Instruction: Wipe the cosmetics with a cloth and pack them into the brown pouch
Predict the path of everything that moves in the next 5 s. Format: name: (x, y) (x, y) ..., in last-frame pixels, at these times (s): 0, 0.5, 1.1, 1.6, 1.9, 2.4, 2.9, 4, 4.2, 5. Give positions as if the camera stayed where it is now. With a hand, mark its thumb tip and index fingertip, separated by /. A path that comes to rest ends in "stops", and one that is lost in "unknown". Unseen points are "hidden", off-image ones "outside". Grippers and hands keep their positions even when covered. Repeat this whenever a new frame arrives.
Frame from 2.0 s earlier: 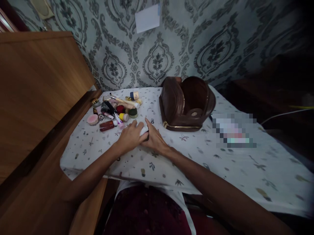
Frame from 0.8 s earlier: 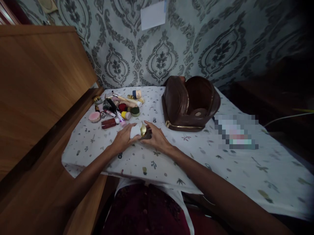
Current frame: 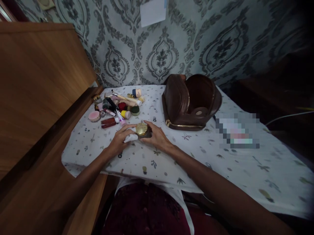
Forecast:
white cloth: (132, 136) (137, 133) (146, 130) (140, 130) (136, 132) (140, 136) (133, 127) (142, 127) (138, 124) (137, 122)
frosted jar with gold lid: (144, 131) (145, 131) (148, 134) (146, 131) (144, 128) (144, 130) (141, 132) (150, 122) (147, 125) (146, 123)
left hand: (132, 138)/(136, 136) (145, 138)/(143, 122) (148, 129)/(148, 126) (146, 130)/(145, 120) (141, 134)/(137, 119) (140, 139)/(140, 119) (136, 121)/(137, 120) (144, 121)/(146, 111) (139, 116)/(143, 113) (140, 117)/(145, 115)
right hand: (140, 139)/(142, 121) (141, 139)/(145, 115) (140, 140)/(148, 114) (139, 141)/(145, 115) (141, 137)/(146, 117) (141, 135)/(142, 126) (139, 139)/(138, 127) (149, 123)/(147, 119) (145, 129)/(143, 120) (146, 127)/(146, 117)

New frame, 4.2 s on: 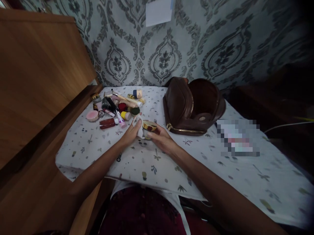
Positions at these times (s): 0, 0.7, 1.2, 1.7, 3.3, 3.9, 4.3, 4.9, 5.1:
white cloth: (139, 127) (138, 125) (134, 125) (134, 123) (135, 121) (137, 120) (137, 122) (137, 123) (136, 126)
frosted jar with gold lid: (149, 129) (147, 126) (142, 132) (141, 134) (144, 129) (146, 124) stops
left hand: (141, 119)/(144, 115) (142, 120)/(146, 118) (140, 118)/(142, 119) (137, 122)/(135, 117) (139, 123)/(141, 117) (144, 127)/(143, 115) (142, 123)/(145, 124) (141, 124)/(143, 115) (144, 125)/(143, 120)
right hand: (147, 134)/(145, 123) (148, 131)/(148, 120) (140, 142)/(142, 124) (140, 142)/(141, 125) (149, 129)/(146, 125) (148, 129)/(151, 122) (148, 128)/(154, 123) (149, 127)/(152, 124) (146, 133)/(150, 121)

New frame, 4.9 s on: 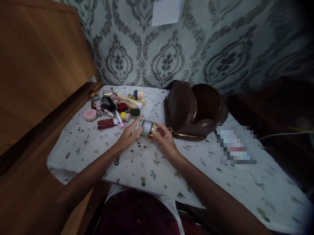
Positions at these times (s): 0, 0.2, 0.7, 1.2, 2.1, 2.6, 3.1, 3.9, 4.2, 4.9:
white cloth: (137, 126) (136, 128) (145, 137) (146, 139) (149, 140) (147, 141) (142, 140) hidden hidden hidden
frosted jar with gold lid: (149, 129) (148, 129) (219, 84) (208, 93) (195, 105) hidden hidden hidden hidden hidden
frosted jar with gold lid: (95, 97) (95, 97) (95, 97) (95, 97) (95, 97) (95, 97) (95, 97) hidden hidden (114, 99)
left hand: (143, 127)/(145, 118) (145, 129)/(143, 122) (151, 131)/(149, 133) (153, 133)/(149, 138) (156, 135)/(152, 139) (153, 135)/(149, 138) (147, 132)/(150, 127) (100, 97)/(99, 96) (102, 95)/(95, 92) (115, 102)/(115, 92)
right hand: (151, 131)/(153, 127) (148, 136)/(152, 124) (215, 90)/(227, 76) (190, 108)/(183, 104) (201, 95)/(197, 94) unknown

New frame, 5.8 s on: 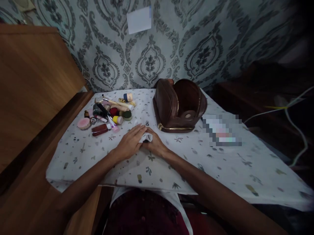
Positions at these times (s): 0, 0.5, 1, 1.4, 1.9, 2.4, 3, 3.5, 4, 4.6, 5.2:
white cloth: (146, 137) (133, 132) (136, 140) (142, 141) (133, 138) (131, 138) (138, 137) (128, 133) (128, 139) (134, 142) (128, 139)
frosted jar with gold lid: (146, 141) (141, 135) (142, 135) (143, 135) (139, 139) (141, 133) (143, 135) (138, 136) (140, 133) (142, 139) (136, 137)
left hand: (141, 140)/(149, 129) (133, 129)/(135, 122) (135, 147)/(137, 129) (142, 142)/(142, 125) (134, 129)/(138, 122) (133, 132)/(134, 124) (141, 137)/(140, 122) (125, 126)/(131, 120) (130, 133)/(133, 124) (138, 144)/(141, 132) (128, 141)/(132, 133)

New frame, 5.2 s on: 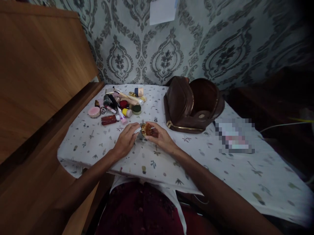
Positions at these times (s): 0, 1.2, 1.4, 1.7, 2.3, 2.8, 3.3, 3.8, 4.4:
white cloth: (137, 131) (140, 128) (141, 126) (135, 129) (140, 131) (137, 133) (139, 126) (146, 133) (147, 135)
frosted jar with gold lid: (145, 131) (145, 132) (146, 130) (145, 129) (148, 124) (147, 127) (146, 129) (222, 78) (194, 99)
left hand: (137, 133)/(142, 125) (143, 124)/(146, 123) (145, 122)/(147, 123) (140, 115)/(143, 120) (140, 117)/(149, 121) (143, 120)/(142, 125) (142, 120)/(145, 120) (150, 124)/(149, 126) (151, 129)/(151, 128)
right hand: (144, 137)/(145, 123) (145, 138)/(146, 123) (145, 136)/(146, 124) (147, 134)/(146, 123) (149, 131)/(149, 121) (149, 132)/(146, 125) (146, 136)/(145, 125) (212, 88)/(228, 68) (194, 112)/(187, 104)

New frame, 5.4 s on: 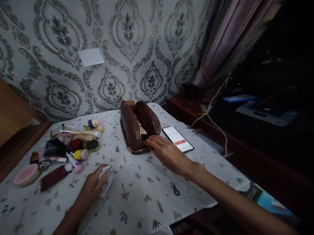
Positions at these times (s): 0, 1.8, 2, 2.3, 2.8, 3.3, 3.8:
white cloth: (105, 181) (100, 184) (96, 183) (73, 168) (74, 158) (81, 162) (82, 161)
left hand: (110, 171)/(110, 169) (103, 175)/(105, 176) (98, 173)/(102, 169) (74, 165)/(78, 159) (73, 159)/(77, 152) (81, 165)/(86, 157) (84, 164)/(86, 157)
right hand: (152, 148)/(144, 144) (139, 123)/(138, 127) (137, 120)/(136, 121) (116, 143)/(114, 140) (96, 174)/(90, 176) (98, 175)/(93, 177) (98, 177)/(93, 177)

